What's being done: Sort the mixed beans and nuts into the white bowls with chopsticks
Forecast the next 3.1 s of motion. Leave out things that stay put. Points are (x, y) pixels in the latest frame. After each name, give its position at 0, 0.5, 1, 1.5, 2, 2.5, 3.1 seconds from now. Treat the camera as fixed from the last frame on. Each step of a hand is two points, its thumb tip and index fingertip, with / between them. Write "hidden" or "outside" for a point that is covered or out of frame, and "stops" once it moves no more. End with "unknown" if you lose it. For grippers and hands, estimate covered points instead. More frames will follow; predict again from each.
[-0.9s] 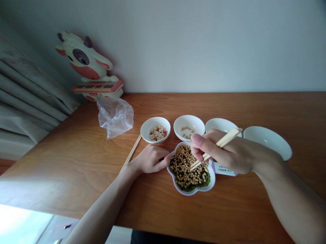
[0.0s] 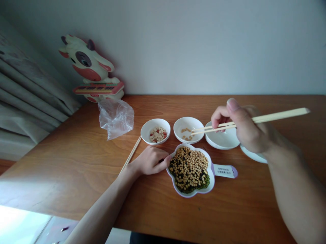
pair of wooden chopsticks: (244, 123) (222, 146) (218, 145) (218, 152) (215, 151) (216, 148) (214, 151)
right hand: (229, 103)/(218, 131) (199, 142)/(208, 162) (195, 140)/(205, 161) (193, 148)/(204, 165) (191, 147)/(202, 163) (191, 142)/(203, 162) (189, 146)/(201, 163)

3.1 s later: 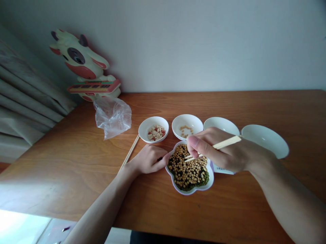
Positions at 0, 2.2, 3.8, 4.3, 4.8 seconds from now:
pair of wooden chopsticks: (213, 148) (226, 140) (216, 133) (227, 139) (240, 147)
right hand: (187, 144)/(200, 160) (200, 134)/(206, 152) (200, 116)/(201, 145) unknown

